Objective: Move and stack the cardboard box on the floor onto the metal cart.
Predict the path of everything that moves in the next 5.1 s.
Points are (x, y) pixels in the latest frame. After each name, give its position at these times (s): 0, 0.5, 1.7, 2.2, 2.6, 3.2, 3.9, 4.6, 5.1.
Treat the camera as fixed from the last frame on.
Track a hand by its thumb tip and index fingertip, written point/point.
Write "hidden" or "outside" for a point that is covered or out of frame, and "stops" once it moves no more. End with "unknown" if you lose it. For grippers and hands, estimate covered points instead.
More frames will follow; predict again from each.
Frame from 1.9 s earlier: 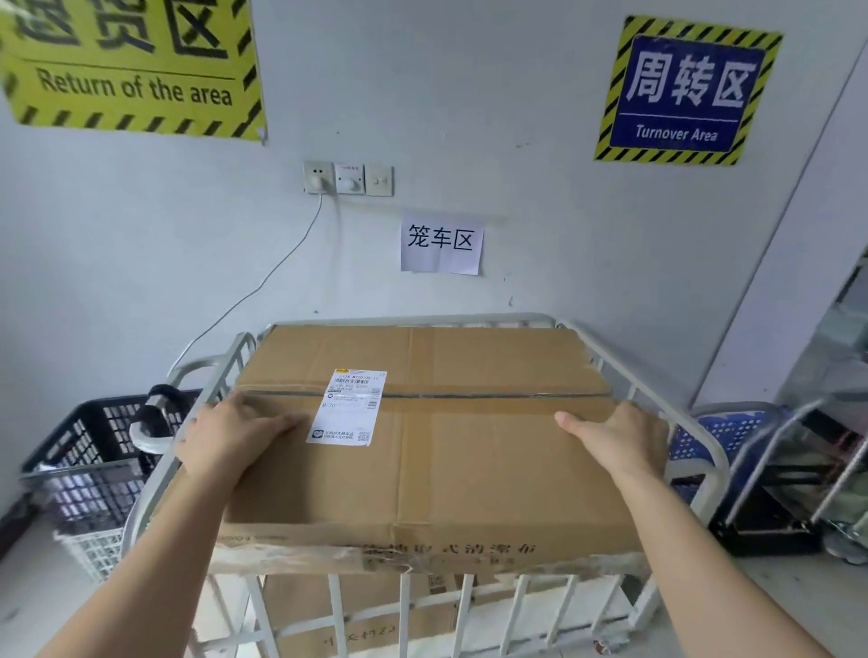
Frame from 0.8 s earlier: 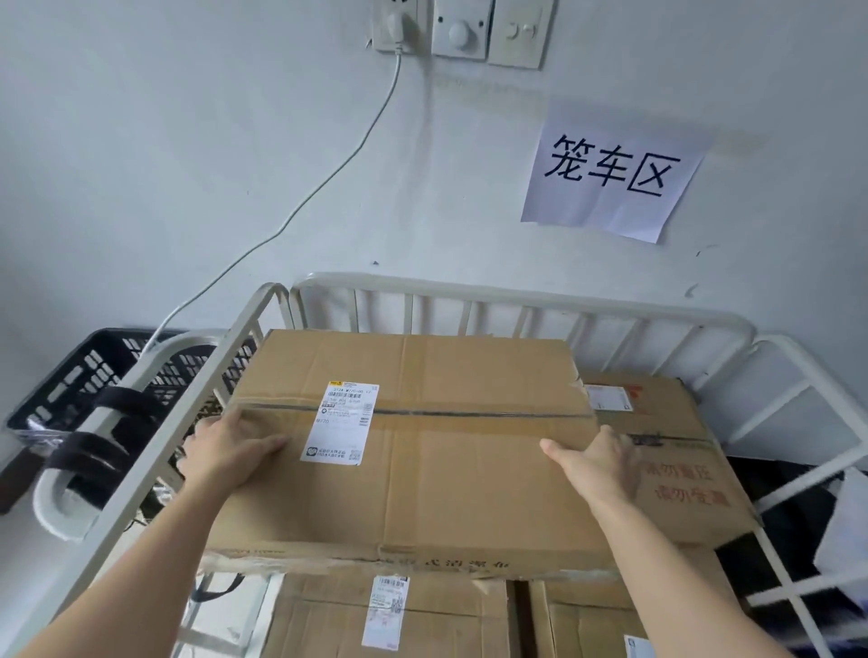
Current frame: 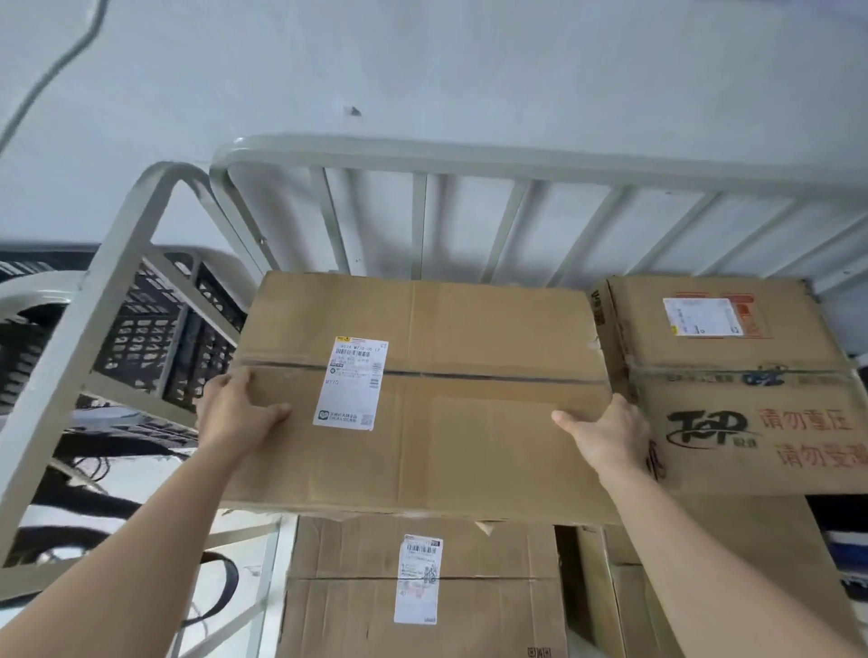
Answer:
wide cardboard box with dark tape seam and white label: (420, 391) (425, 381) (433, 378) (424, 389) (424, 389) (424, 389) hidden hidden hidden
left hand: (285, 409)/(248, 374) (323, 411)/(302, 379) (357, 439)/(319, 387) (366, 448)/(352, 419) (408, 439)/(407, 411) outside unknown
right hand: (555, 410)/(619, 398) (528, 403)/(577, 391) (496, 448)/(538, 392) (502, 452)/(522, 417) (554, 465)/(571, 422) unknown

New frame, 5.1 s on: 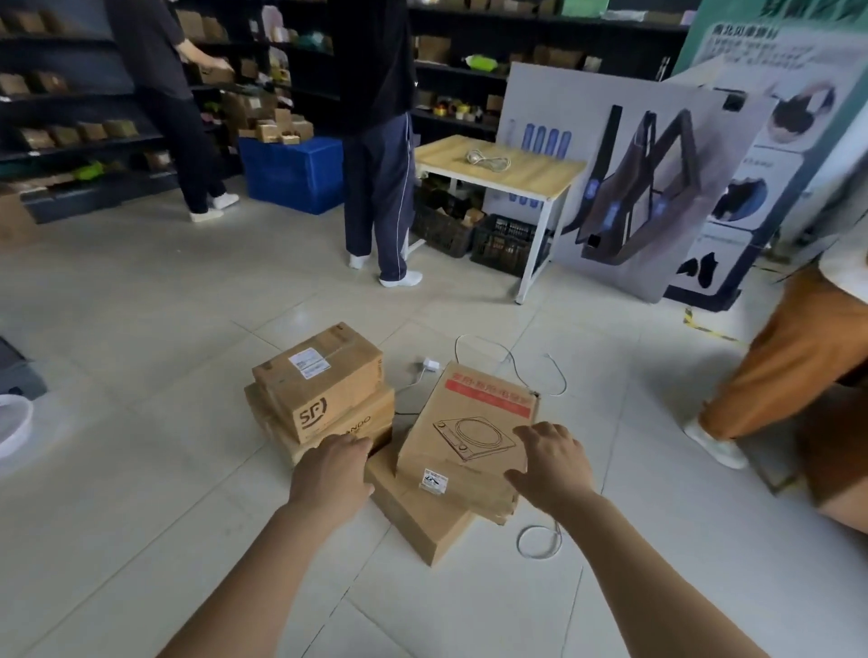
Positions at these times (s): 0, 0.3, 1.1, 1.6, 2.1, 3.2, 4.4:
induction cooker box with red stripe: (468, 437) (468, 437) (468, 437) (468, 437) (475, 438) (458, 394) outside
left hand: (372, 472)/(370, 450) (430, 437)/(423, 418) (461, 413)/(453, 411) (474, 449)/(452, 454) (472, 472)/(456, 490) (461, 451)/(440, 473) unknown
right hand: (504, 465)/(513, 422) (539, 421)/(543, 396) (531, 372)/(528, 362) (523, 383)/(521, 378) (503, 406)/(509, 385) (482, 337)/(484, 322) outside/(30, 633)

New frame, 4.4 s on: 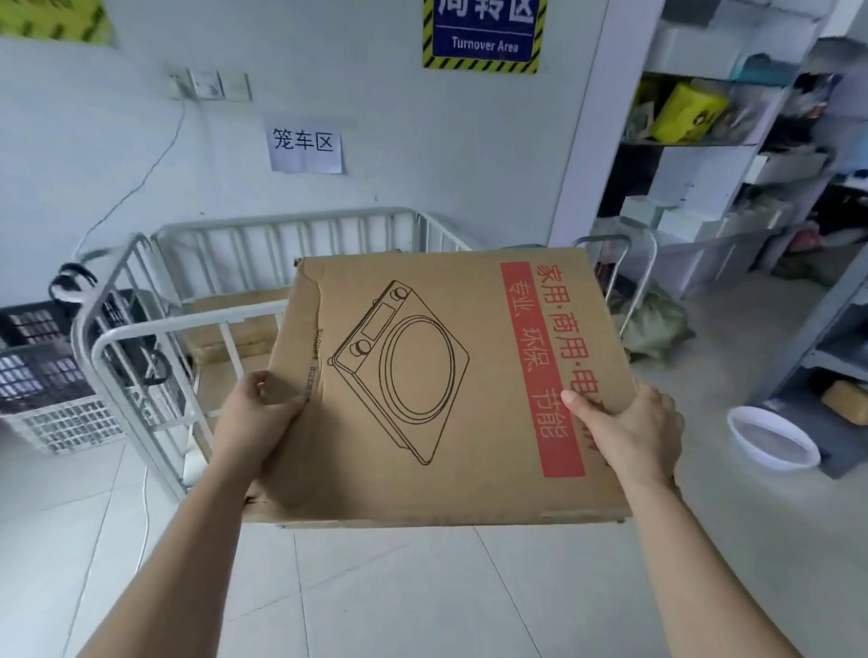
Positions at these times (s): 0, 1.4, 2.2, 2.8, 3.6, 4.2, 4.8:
induction cooker box with red stripe: (441, 383) (223, 211) (246, 287) (254, 339) (259, 353) (249, 318) (249, 318)
left hand: (305, 399)/(274, 374) (147, 223)/(118, 221) (196, 294)/(177, 306) (202, 356)/(185, 357) (213, 384)/(199, 369) (231, 304)/(240, 301) (324, 248)/(334, 244)
right hand: (566, 391)/(627, 393) (286, 209)/(320, 212) (295, 287)/(321, 289) (298, 339)/(321, 340) (299, 359)/(313, 343) (310, 301)/(320, 296) (387, 264)/(404, 258)

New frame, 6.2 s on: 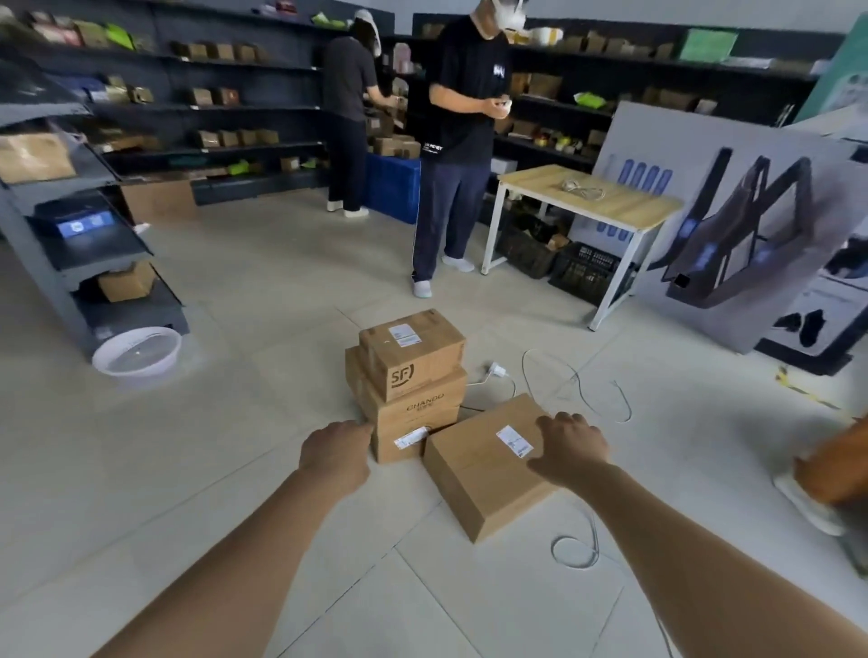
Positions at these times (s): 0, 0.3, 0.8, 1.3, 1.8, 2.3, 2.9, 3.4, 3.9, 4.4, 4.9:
plain cardboard box marked 中关村Z2: (495, 461) (495, 461) (495, 461) (495, 461) (495, 461) (503, 463) (505, 445) (506, 414) (508, 406) (488, 426) (426, 524)
left hand: (360, 454)/(366, 426) (432, 433)/(433, 418) (466, 401)/(465, 394) (484, 408)/(474, 403) (483, 456)/(467, 456) (472, 476)/(456, 488) (464, 451)/(446, 463) (464, 427)/(447, 441) (481, 436)/(464, 462) (501, 497)/(489, 555) outside
right hand: (531, 456)/(538, 426) (571, 431)/(574, 406) (578, 389)/(579, 377) (576, 383)/(576, 379) (560, 419)/(562, 415) (546, 433)/(559, 430) (552, 412)/(565, 408) (555, 371)/(570, 367) (550, 348)/(562, 343) (521, 341)/(524, 330) (456, 374)/(451, 347)

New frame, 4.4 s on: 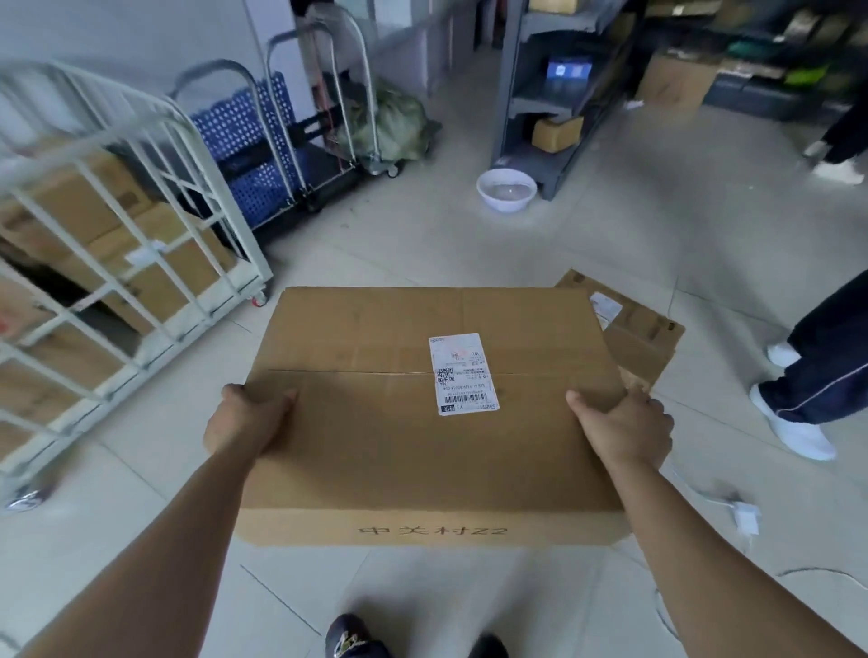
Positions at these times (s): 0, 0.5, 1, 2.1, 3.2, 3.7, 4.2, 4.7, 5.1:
plain cardboard box marked 中关村Z2: (437, 400) (221, 319) (18, 249) outside outside outside (29, 152) (66, 184) (87, 204)
left hand: (291, 391)/(242, 393) (29, 330)/outside outside outside outside outside outside outside (28, 242)/outside
right hand: (573, 390)/(628, 403) (363, 268)/(429, 266) (170, 167)/(241, 157) outside outside (19, 74)/(58, 68) (80, 112)/(112, 109) (119, 150)/(146, 143) (142, 174)/(165, 163)

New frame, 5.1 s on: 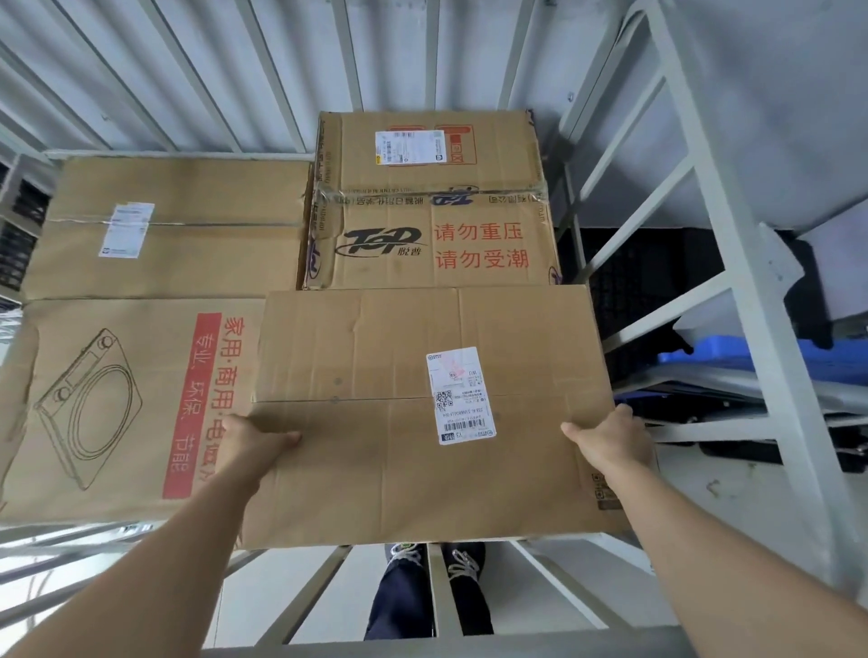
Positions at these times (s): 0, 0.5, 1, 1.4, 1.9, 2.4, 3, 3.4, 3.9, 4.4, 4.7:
plain cardboard box marked 中关村Z2: (431, 411) (433, 412) (448, 434) (448, 434) (448, 434) (448, 434) hidden hidden hidden hidden hidden
left hand: (298, 439)/(246, 425) (309, 440)/(263, 416) (341, 432)/(316, 391) (392, 367)/(395, 342) (822, 636)/(867, 601) unknown
right hand: (560, 424)/(616, 417) (550, 432)/(598, 386) (552, 432)/(575, 396) (640, 440)/(670, 410) outside unknown

